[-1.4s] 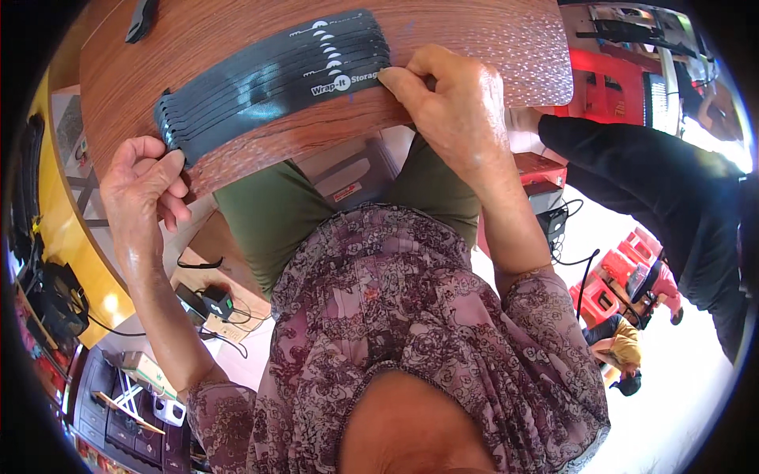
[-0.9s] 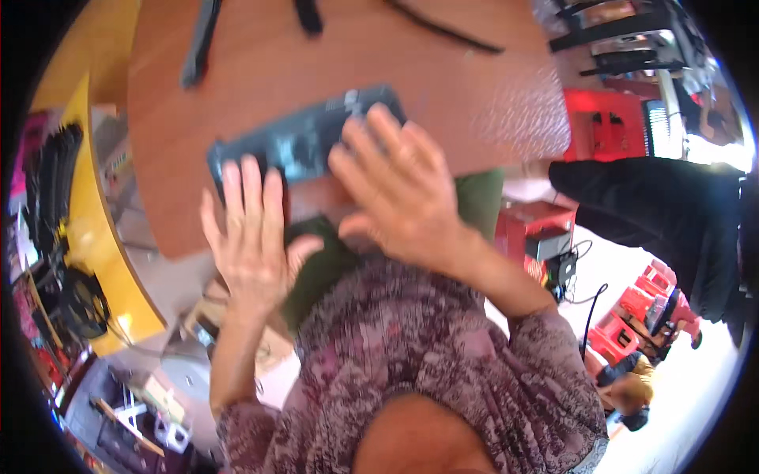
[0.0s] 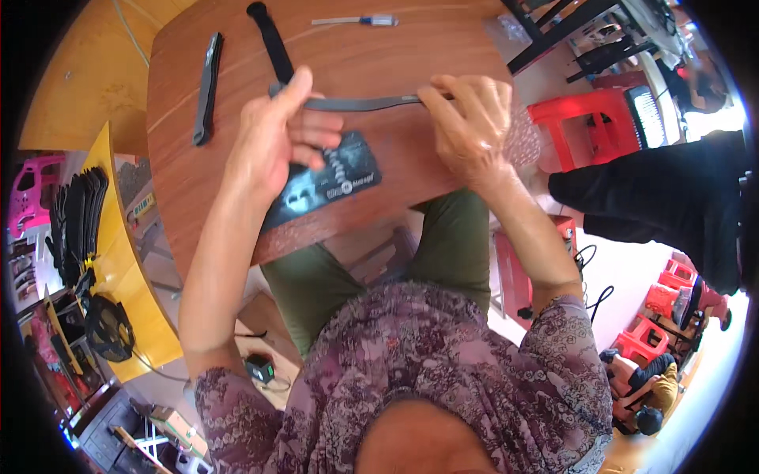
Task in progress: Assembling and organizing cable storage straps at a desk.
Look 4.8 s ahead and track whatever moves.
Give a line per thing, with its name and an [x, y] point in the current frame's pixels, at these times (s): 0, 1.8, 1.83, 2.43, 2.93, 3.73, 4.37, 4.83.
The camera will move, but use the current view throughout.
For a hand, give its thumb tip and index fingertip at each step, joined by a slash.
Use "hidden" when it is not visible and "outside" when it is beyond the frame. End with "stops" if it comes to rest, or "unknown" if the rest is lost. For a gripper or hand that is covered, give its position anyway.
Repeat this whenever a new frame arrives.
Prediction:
single gray logo strap: [359, 104] [309, 228] [309, 226] [305, 213] stops
left hand: [317, 87]/[322, 103] [245, 251]/[244, 243] [245, 248]/[244, 242] [241, 237]/[243, 235] [238, 236]/[241, 233] [233, 236]/[233, 234] [239, 236]/[241, 235] [240, 233]/[242, 232]
right hand: [439, 108]/[432, 94] [394, 199]/[387, 188] [394, 197]/[386, 186] [387, 185]/[386, 180] [389, 180]/[387, 173] [384, 180]/[382, 179] [390, 175]/[388, 168] [391, 176]/[389, 169]

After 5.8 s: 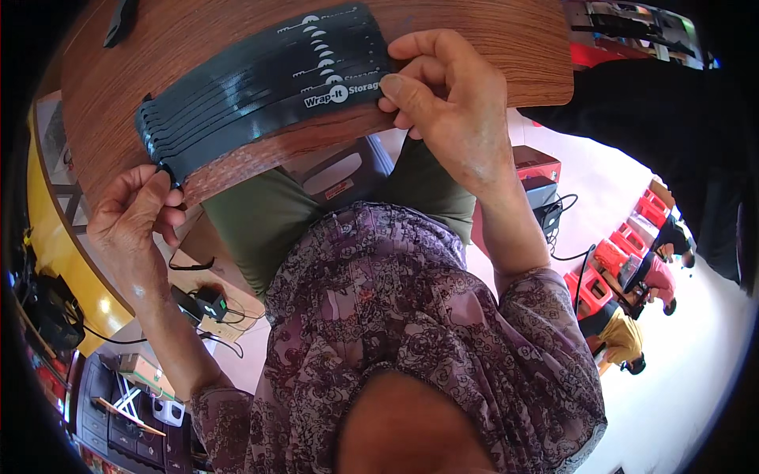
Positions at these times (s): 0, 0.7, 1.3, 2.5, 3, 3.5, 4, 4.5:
single gray logo strap: [270, 116] [270, 117] [260, 123] [266, 119] [263, 119] [258, 128] stops
left hand: [154, 167]/[157, 168] [156, 169]/[159, 169] [165, 166]/[165, 163] [161, 163]/[163, 168] [153, 164]/[148, 169] [286, 173]/[231, 98] [301, 198]/[258, 90] [163, 178]/[135, 141]
right hand: [389, 81]/[400, 52] [388, 78]/[400, 50] [400, 73]/[410, 54] [389, 73]/[403, 50] [387, 68]/[403, 53] [344, 120]/[357, 46] [349, 152]/[364, 63] [399, 91]/[431, 38]

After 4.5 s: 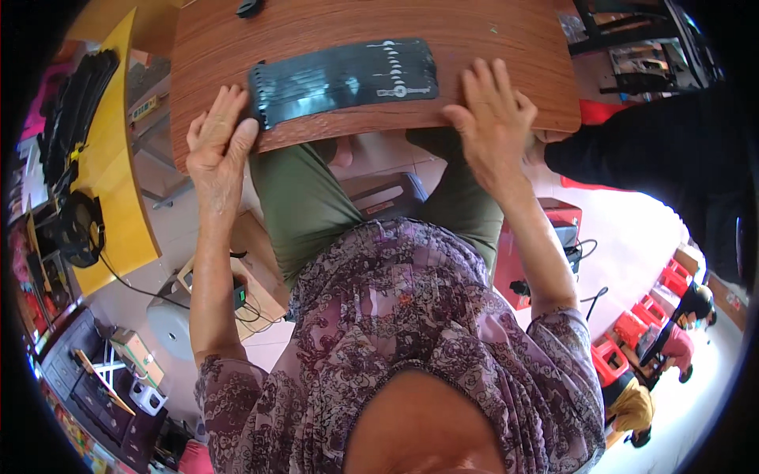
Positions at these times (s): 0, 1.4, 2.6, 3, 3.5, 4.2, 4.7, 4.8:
sheet of overlapping gray straps: [342, 78] [347, 72] [339, 76] [313, 74] [209, 48] [199, 94] [166, 115] [165, 124]
left hand: [257, 124]/[243, 91] [349, 109]/[320, 58] [423, 111]/[372, 60] [387, 60]/[347, 57] [183, 41]/[215, 29] [136, 114]/[151, 83] [118, 152]/[131, 119] [110, 162]/[121, 129]
right hand: [446, 110]/[471, 74] [417, 67]/[436, 45] [396, 19]/[415, 35] outside/[399, 19] [369, 84]/[355, 67] [320, 120]/[281, 85] stops

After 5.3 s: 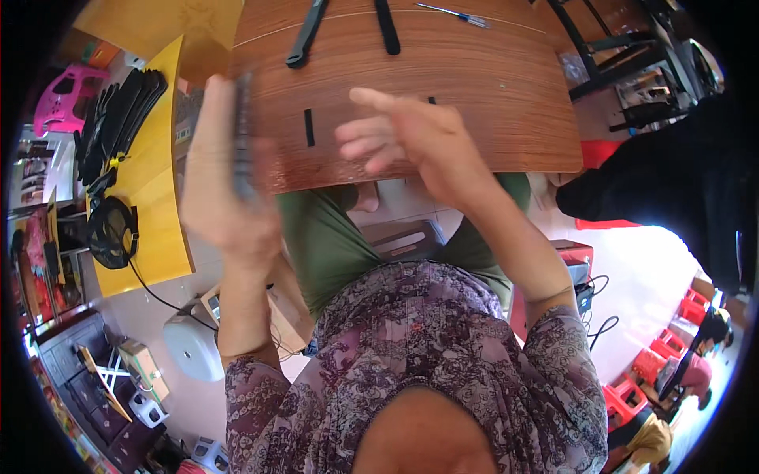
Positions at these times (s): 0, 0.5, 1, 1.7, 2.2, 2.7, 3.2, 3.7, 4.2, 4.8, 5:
sheet of overlapping gray straps: [243, 136] [422, 139] [420, 158] [429, 146] [423, 145] [441, 78] [478, 27] outside outside outside outside
left hand: [252, 129]/[226, 89] [357, 150]/[327, 72] [327, 129]/[328, 120] [332, 114]/[339, 119] [316, 116]/[331, 133] [362, 81]/[363, 83] [365, 78]/[363, 77] [344, 60]/[348, 65] outside outside outside
right hand: [384, 124]/[360, 102] [486, 157]/[473, 128] [486, 141]/[478, 136] [507, 123]/[492, 131] [499, 126]/[493, 134] [510, 83]/[496, 79] [541, 47]/[536, 46] outside outside outside outside

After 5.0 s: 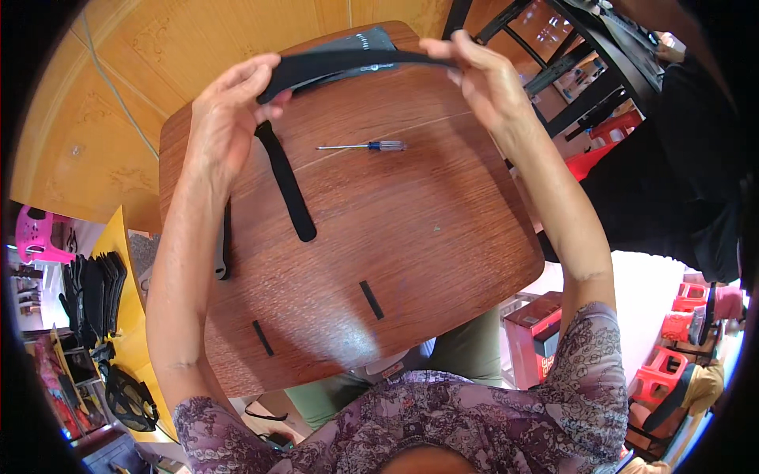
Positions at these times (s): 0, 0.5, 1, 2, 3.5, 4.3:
sheet of overlapping gray straps: [356, 60] [328, 49] [335, 51] [298, 109] stops
narrow stack of black straps: [286, 180] [286, 180] [286, 180] [286, 180] [311, 353] [309, 356]
left hand: [258, 60]/[275, 60] [275, 65]/[267, 71] [280, 68]/[266, 69] [229, 239]/[228, 231] [336, 379]/[318, 358] [344, 385]/[320, 357]
right hand: [449, 44]/[433, 38] [389, 16]/[376, 10] [386, 19]/[375, 15] [296, 217]/[327, 187] [376, 401]/[363, 395] [381, 402]/[376, 401]

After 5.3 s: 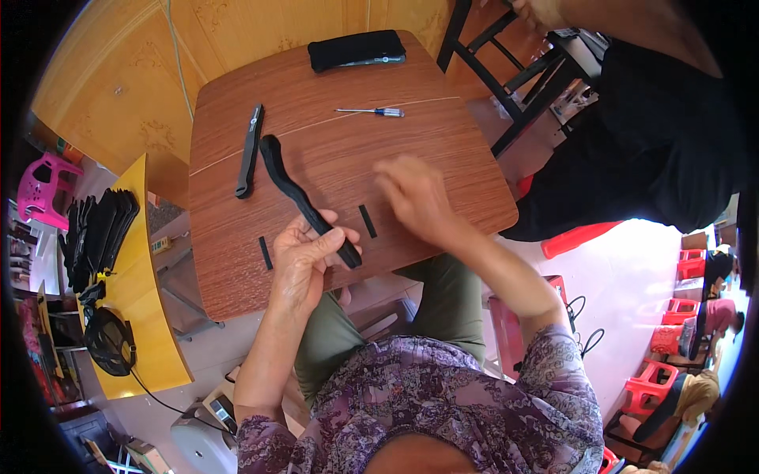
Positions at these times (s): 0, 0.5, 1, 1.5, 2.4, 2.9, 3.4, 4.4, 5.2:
narrow stack of black straps: [301, 201] [314, 160] [306, 152] [302, 165] [293, 187] [263, 231] [265, 241] [276, 248] [265, 251]
small blue-handled screwdriver: [372, 111] [370, 125] [381, 145] [366, 152] [378, 235] [367, 268] [367, 280] [364, 289] [365, 289]
left hand: [339, 230]/[333, 217] [344, 181]/[340, 173] [331, 163]/[332, 159] [324, 177]/[325, 167] [325, 201]/[322, 184] [310, 241]/[296, 224] [315, 252]/[296, 233] [304, 256]/[300, 241] [311, 264]/[293, 245]
right hand: [383, 180]/[381, 168] [380, 126]/[381, 118] [391, 147]/[389, 139] [379, 159]/[370, 149] [390, 246]/[375, 224] [382, 280]/[362, 253] [379, 287]/[354, 254] [373, 296]/[348, 269] [370, 297]/[343, 266]

